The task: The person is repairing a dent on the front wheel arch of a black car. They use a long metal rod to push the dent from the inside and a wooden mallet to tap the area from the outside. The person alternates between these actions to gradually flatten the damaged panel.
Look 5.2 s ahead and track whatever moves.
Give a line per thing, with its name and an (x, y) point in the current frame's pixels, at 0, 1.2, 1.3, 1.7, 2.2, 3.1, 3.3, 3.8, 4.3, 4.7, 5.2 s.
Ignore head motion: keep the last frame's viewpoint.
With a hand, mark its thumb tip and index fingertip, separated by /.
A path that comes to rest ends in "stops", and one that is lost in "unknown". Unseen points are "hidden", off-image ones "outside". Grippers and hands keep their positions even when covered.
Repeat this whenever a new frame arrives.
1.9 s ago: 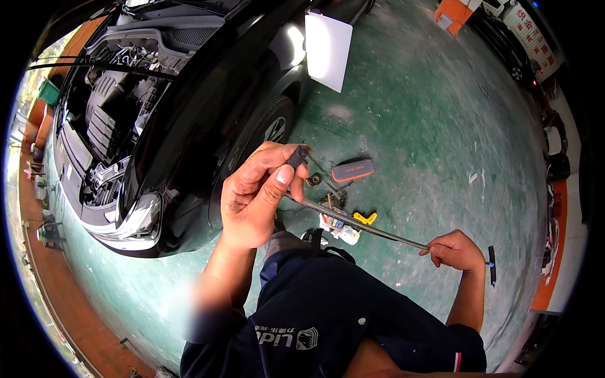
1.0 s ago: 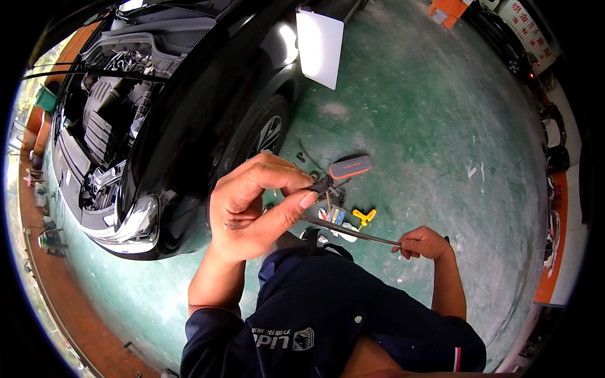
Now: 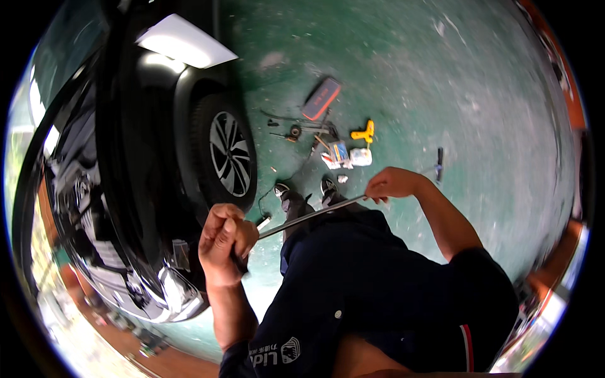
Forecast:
long metal rod with T-handle: (331, 208) (337, 179) (337, 182) (339, 196) (311, 197) (282, 199) (284, 192) (280, 209) (269, 238) (281, 245) (313, 210)
strip of black tape: hidden (295, 225) (292, 230) (279, 227) (329, 208) (311, 201) (316, 200) (294, 205) (263, 193) (261, 199) (302, 208)
left hand: (226, 222)/(239, 217) (272, 200)/(274, 201) (272, 207)/(274, 208) (258, 216)/(260, 219) (328, 214)/(326, 207) (297, 215)/(295, 212) (304, 209)/(302, 207) (277, 218)/(275, 218) (267, 203)/(268, 200) (269, 212)/(264, 214) (288, 214)/(283, 215)
right hand: (369, 193)/(369, 200) (303, 231)/(295, 223) (300, 236)/(292, 229) (289, 231)/(289, 229) (337, 207)/(337, 210) (332, 200)/(334, 202) (330, 202)/(334, 201) (323, 199)/(324, 202) (246, 159)/(250, 167) (231, 159)/(241, 165) (315, 174)/(315, 181)

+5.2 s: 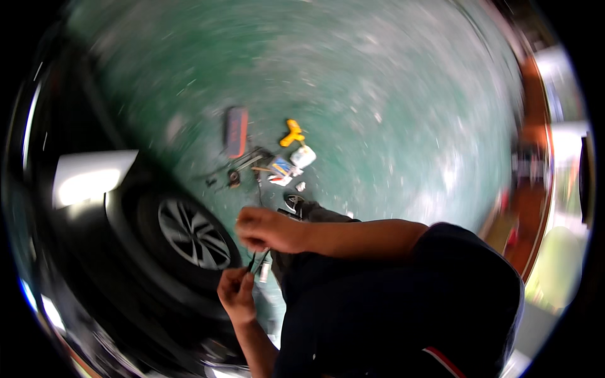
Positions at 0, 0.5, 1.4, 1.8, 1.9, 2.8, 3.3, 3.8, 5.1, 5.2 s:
long metal rod with T-handle: (266, 253) (323, 213) (310, 219) (296, 232) (274, 235) (264, 226) (240, 283) (223, 284) (267, 243) (271, 237)
strip of black tape: (251, 262) (215, 238) (211, 258) (248, 267) (232, 260) (262, 201) (339, 160) (386, 135) (332, 150) (332, 150)
left hand: (247, 272)/(244, 275) (287, 245)/(288, 241) (254, 247)/(249, 249) (284, 264)/(281, 263) (254, 251)/(253, 252) (245, 233)/(243, 232) (207, 286)/(210, 282) (191, 305)/(196, 289) (180, 270)/(182, 268) (182, 258)/(185, 258)
right hand: (238, 229)/(244, 234) (300, 194)/(299, 201) (280, 203)/(280, 209) (264, 184)/(266, 190) (279, 200)/(280, 206) (275, 151)/(277, 156) (317, 102)/(316, 101) (375, 127)/(371, 117) (339, 197)/(350, 187) (343, 195)/(355, 186)

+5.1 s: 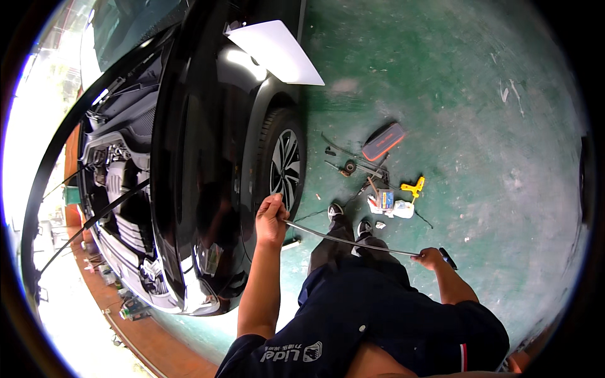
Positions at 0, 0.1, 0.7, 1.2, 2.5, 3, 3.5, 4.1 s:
long metal rod with T-handle: (350, 243) (355, 241) (328, 165) (315, 139) (340, 124) (323, 67) (354, 122) (315, 117)
left hand: (278, 197)/(280, 197) (284, 190)/(285, 191) (270, 131)/(271, 127) (254, 119)/(252, 119) (261, 108)/(264, 106) (260, 102)/(268, 101) (267, 106)/(271, 96) (265, 92)/(268, 94)
right hand: (411, 259)/(422, 261) (414, 261)/(425, 262) (394, 188)/(400, 191) (369, 146)/(373, 147) (417, 137)/(425, 139) unknown

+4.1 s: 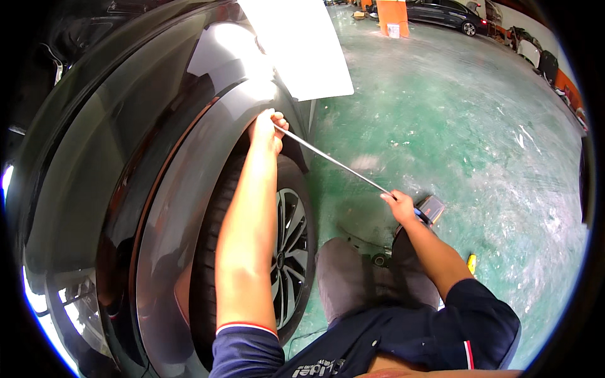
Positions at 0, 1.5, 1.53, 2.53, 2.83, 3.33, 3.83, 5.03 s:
long metal rod with T-handle: (337, 163) (337, 179) (336, 180) (309, 168) (312, 169) (309, 170) (307, 171) (319, 168)
white light panel: (302, 45) (302, 45) (302, 45) (302, 45) (302, 45) (302, 45) (306, 65) (295, 28)
right hand: (382, 197)/(390, 201) (380, 217)/(380, 220) (379, 219)/(380, 221) (343, 90)/(338, 86) (333, 41)/(326, 37) (354, 156)/(352, 156) (361, 108)/(357, 58) (363, 60)/(370, 20)

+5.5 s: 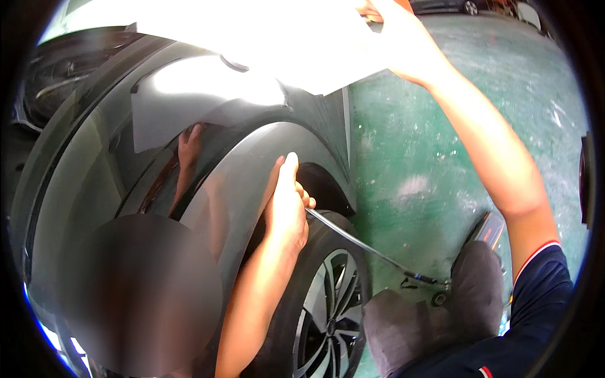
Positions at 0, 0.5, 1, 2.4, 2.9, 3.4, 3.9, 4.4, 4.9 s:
long metal rod with T-handle: (362, 245) (365, 248) (345, 259) (364, 254) (358, 258) (363, 256) (360, 258) (380, 244) (389, 236)
white light panel: (293, 33) (318, 49) (258, 36) (295, 43) (239, 32) (255, 8) (265, 49) stops
left hand: (291, 155)/(293, 169) (300, 149)/(302, 166) (281, 155)/(282, 165) (296, 148)/(298, 151) (288, 153)/(284, 153) (293, 149)/(296, 156) (287, 153)/(291, 169) (298, 147)/(296, 150) (288, 152)/(294, 163)
right hand: (347, 31)/outside (419, 219)/(424, 216) (372, 66)/(382, 33) (330, 37)/(330, 26) (329, 51)/(329, 47) (341, 27)/(339, 25) (407, 253)/(414, 251) (417, 287)/(425, 293) (456, 258)/(460, 264)

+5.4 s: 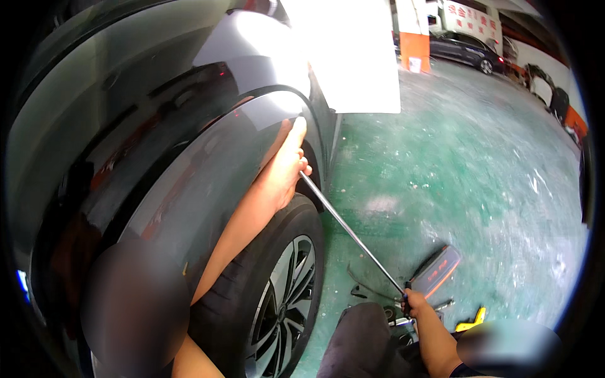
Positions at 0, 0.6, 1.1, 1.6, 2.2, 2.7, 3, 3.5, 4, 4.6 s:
long metal rod with T-handle: (356, 240) (343, 236) (352, 241) (363, 239) (348, 243) stops
left hand: (303, 121)/(301, 137) (298, 119)/(297, 130) (301, 124)/(293, 127) (304, 126)/(300, 127) (303, 127)/(296, 128) stops
right hand: (405, 290)/(404, 295) (400, 290)/(400, 295) (395, 290)/(395, 295) (404, 290)/(403, 295) (388, 294)/(387, 299) (399, 291)/(398, 296) (389, 295)/(390, 300) (398, 294)/(397, 298) stops

